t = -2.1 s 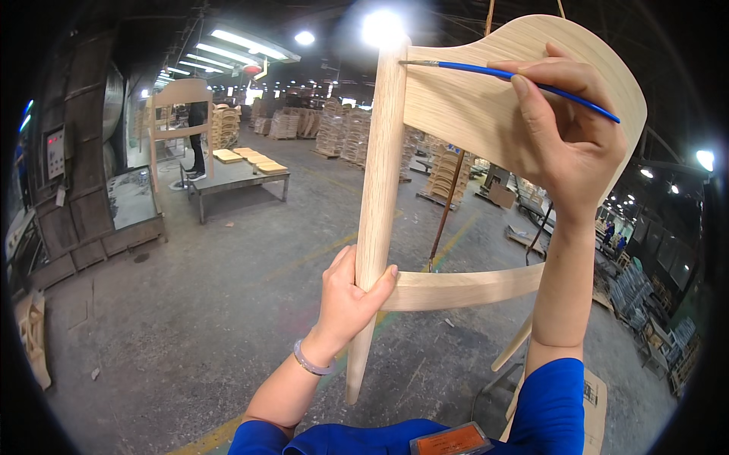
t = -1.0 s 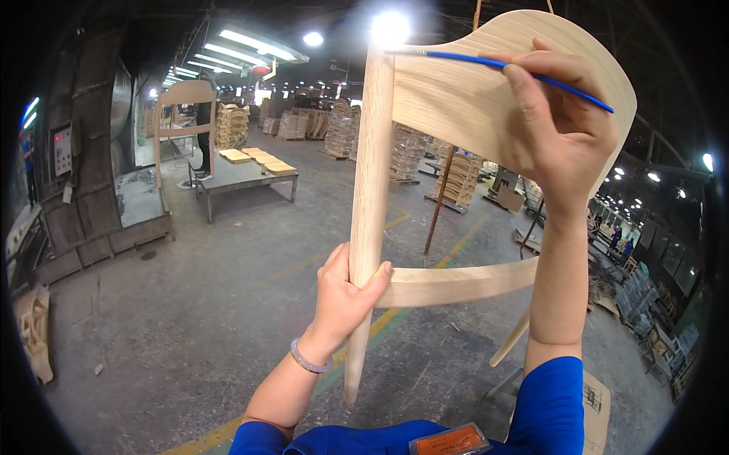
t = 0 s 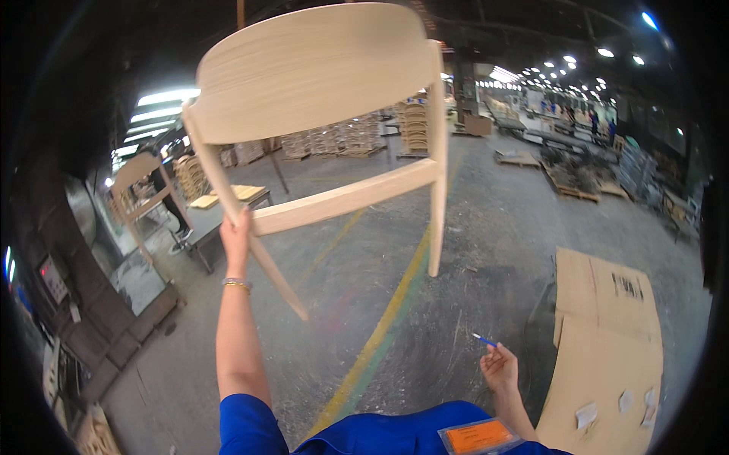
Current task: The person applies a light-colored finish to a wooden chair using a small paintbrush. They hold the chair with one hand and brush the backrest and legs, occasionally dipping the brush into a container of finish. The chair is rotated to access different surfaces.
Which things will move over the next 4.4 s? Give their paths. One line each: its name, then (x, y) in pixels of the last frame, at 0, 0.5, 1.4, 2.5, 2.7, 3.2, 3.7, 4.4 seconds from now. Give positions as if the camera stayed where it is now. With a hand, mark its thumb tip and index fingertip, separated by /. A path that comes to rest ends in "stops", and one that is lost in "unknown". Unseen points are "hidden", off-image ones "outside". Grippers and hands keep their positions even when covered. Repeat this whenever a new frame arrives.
wooden chair back frame: (319, 105) (286, 111) (284, 112) (278, 103) (279, 103) (280, 101) (274, 102) (269, 101)
small blue paintbrush: (489, 342) (488, 346) (487, 356) (484, 50) (480, 46) (475, 39) (466, 36) (454, 31)
left hand: (246, 209)/(243, 211) (370, 212)/(355, 201) (403, 183)/(377, 184) (424, 232)/(385, 234) (425, 232)/(387, 232) (425, 230)/(391, 223) (419, 225)/(386, 221) (413, 219)/(381, 215)
right hand: (499, 344)/(497, 346) (499, 348)/(497, 351) (501, 356)/(496, 356) (482, 49)/(480, 43) (479, 44)/(477, 37) (473, 37)/(471, 30) (464, 33)/(462, 26) (451, 30)/(448, 25)

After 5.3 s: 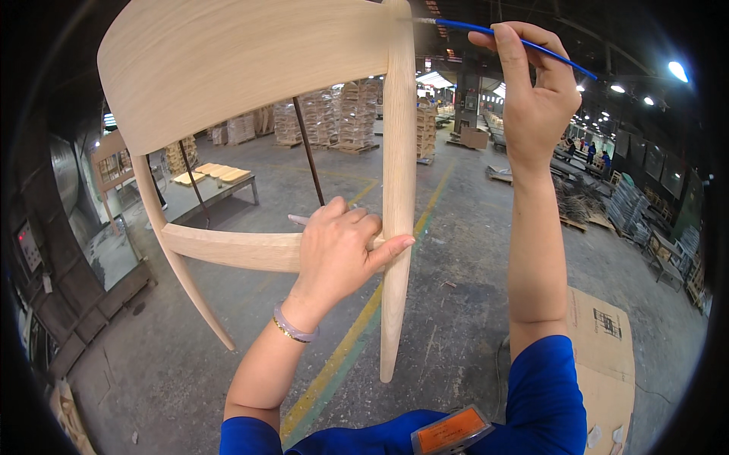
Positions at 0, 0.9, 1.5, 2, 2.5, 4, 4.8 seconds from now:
wooden chair back frame: (257, 82) (246, 90) (237, 104) (238, 108) (244, 103) (234, 105) (229, 103)
small blue paintbrush: (501, 35) (475, 45) (412, 94) (388, 96) (390, 90) (369, 90) (357, 87)
small folded sandpaper piece: (297, 218) (288, 211) (267, 202) (266, 198) (273, 192) (261, 193) (254, 191)
left hand: (410, 244)/(371, 235) (384, 228)/(350, 225) (350, 220)/(318, 217) (348, 214)/(315, 212) (353, 206)/(323, 205) (341, 203)/(309, 205) (332, 200)/(301, 203)
right hand: (499, 33)/(495, 27) (482, 46)/(472, 35) (404, 86)/(408, 83) (378, 90)/(387, 88) (376, 81)/(387, 79) (358, 81)/(365, 80) (346, 78)/(352, 77)

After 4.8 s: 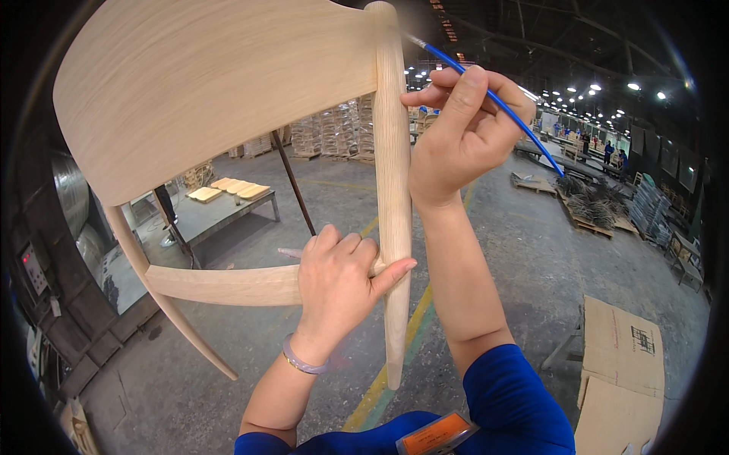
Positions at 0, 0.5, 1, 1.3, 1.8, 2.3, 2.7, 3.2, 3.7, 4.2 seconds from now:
wooden chair back frame: (239, 111) (230, 113) (221, 114) (217, 115) (207, 127) (218, 118) (247, 166) hidden hidden hidden
small blue paintbrush: (487, 92) (471, 88) (445, 81) (432, 80) (460, 298) (517, 432) outside hidden hidden hidden
small folded sandpaper piece: (289, 251) (282, 250) (271, 247) (266, 245) (253, 227) hidden hidden hidden hidden hidden
left hand: (414, 267)/(364, 268) (401, 263)/(354, 265) (389, 259)/(342, 262) (381, 257)/(336, 259) (339, 237)/(305, 240) (288, 204)/(270, 193) (293, 249)/(270, 238) (332, 388)/(327, 390) outside outside
right hand: (472, 73)/(476, 73) (452, 68)/(458, 68) (423, 63)/(432, 61) (407, 61)/(418, 58) (451, 294)/(453, 294) outside outside unknown

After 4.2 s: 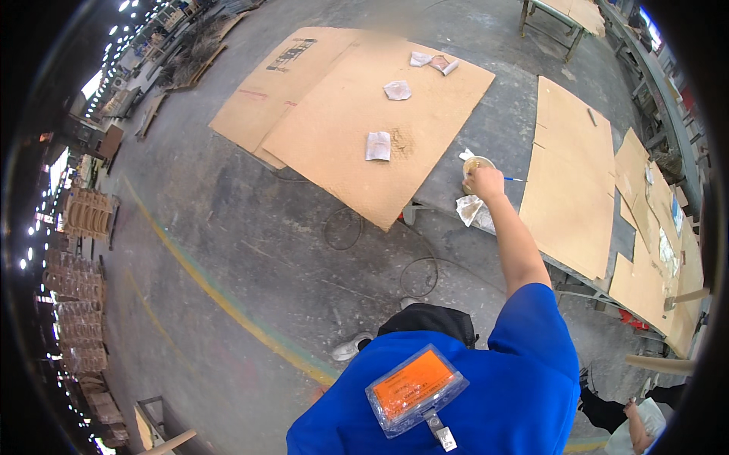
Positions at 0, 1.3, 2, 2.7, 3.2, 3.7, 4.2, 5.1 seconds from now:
small blue paintbrush: (505, 177) (518, 174) (516, 171) (505, 160) (491, 172) (504, 172) (490, 219) (505, 278)
thin stirring stick: (473, 173) (480, 169) (477, 167) (487, 179) (487, 179) (487, 179) (487, 179) hidden
left hand: (322, 383)/(322, 386) (331, 401)/(332, 401) (341, 393)/(340, 393) (338, 389)/(337, 389) (338, 394)/(338, 393) (337, 393)/(337, 392) (338, 393)/(339, 393) (348, 380)/(346, 378)
right hand: (467, 179)/(472, 175) (486, 166)/(489, 165) (482, 164)/(486, 163) (517, 145)/(512, 149) (495, 164)/(497, 168) (520, 166)/(511, 171) (502, 222)/(497, 222) (518, 269)/(508, 273)

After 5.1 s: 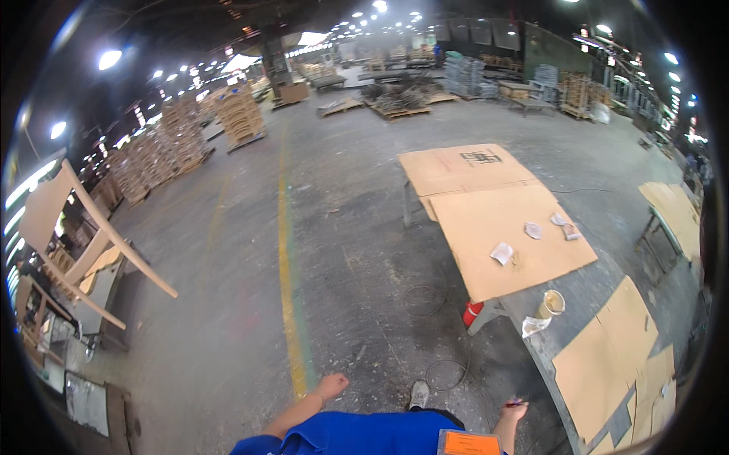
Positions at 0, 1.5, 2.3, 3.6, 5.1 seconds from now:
left hand: (347, 384)/(345, 383) (646, 372)/(645, 361) unknown

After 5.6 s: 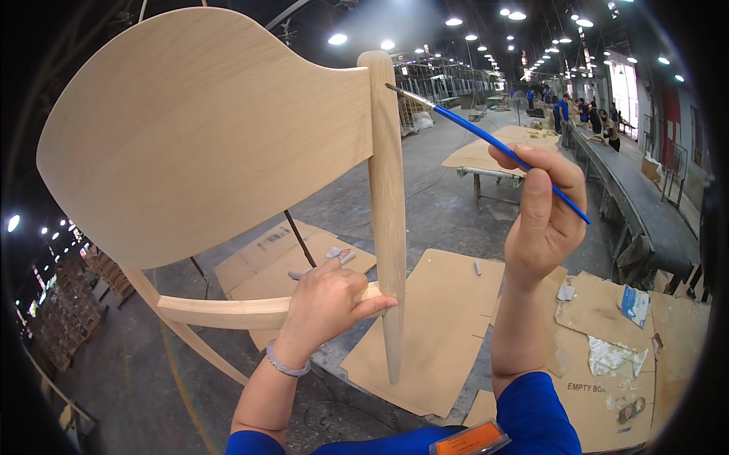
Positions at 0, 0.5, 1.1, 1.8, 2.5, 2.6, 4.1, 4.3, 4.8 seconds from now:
small blue paintbrush: (492, 141) (479, 136) (467, 130) (450, 126) (432, 130) (434, 132) (392, 126) (385, 126) (370, 126)
wooden chair back frame: (228, 180) (224, 180) (222, 179) (220, 180) (219, 186) (220, 187) (213, 183) stops
small folded sandpaper piece: (296, 274) (294, 276) (291, 273) (287, 270) (283, 273) (284, 274) (272, 268) (269, 268) (265, 266)
left hand: (395, 307)/(349, 304) (391, 311)/(344, 306) (386, 309)/(339, 304) (379, 305)/(334, 299) (371, 305)/(327, 302) (371, 306)/(327, 302) (356, 296)/(315, 293) (352, 294)/(312, 291) (345, 291)/(307, 289)
right hand: (535, 170)/(522, 146) (520, 160)/(508, 137) (499, 153)/(489, 132) (479, 147)/(468, 126) (460, 146)/(448, 129) (460, 147)/(448, 129) (420, 138)/(406, 123) (411, 137)/(397, 124) (395, 136)/(381, 125)

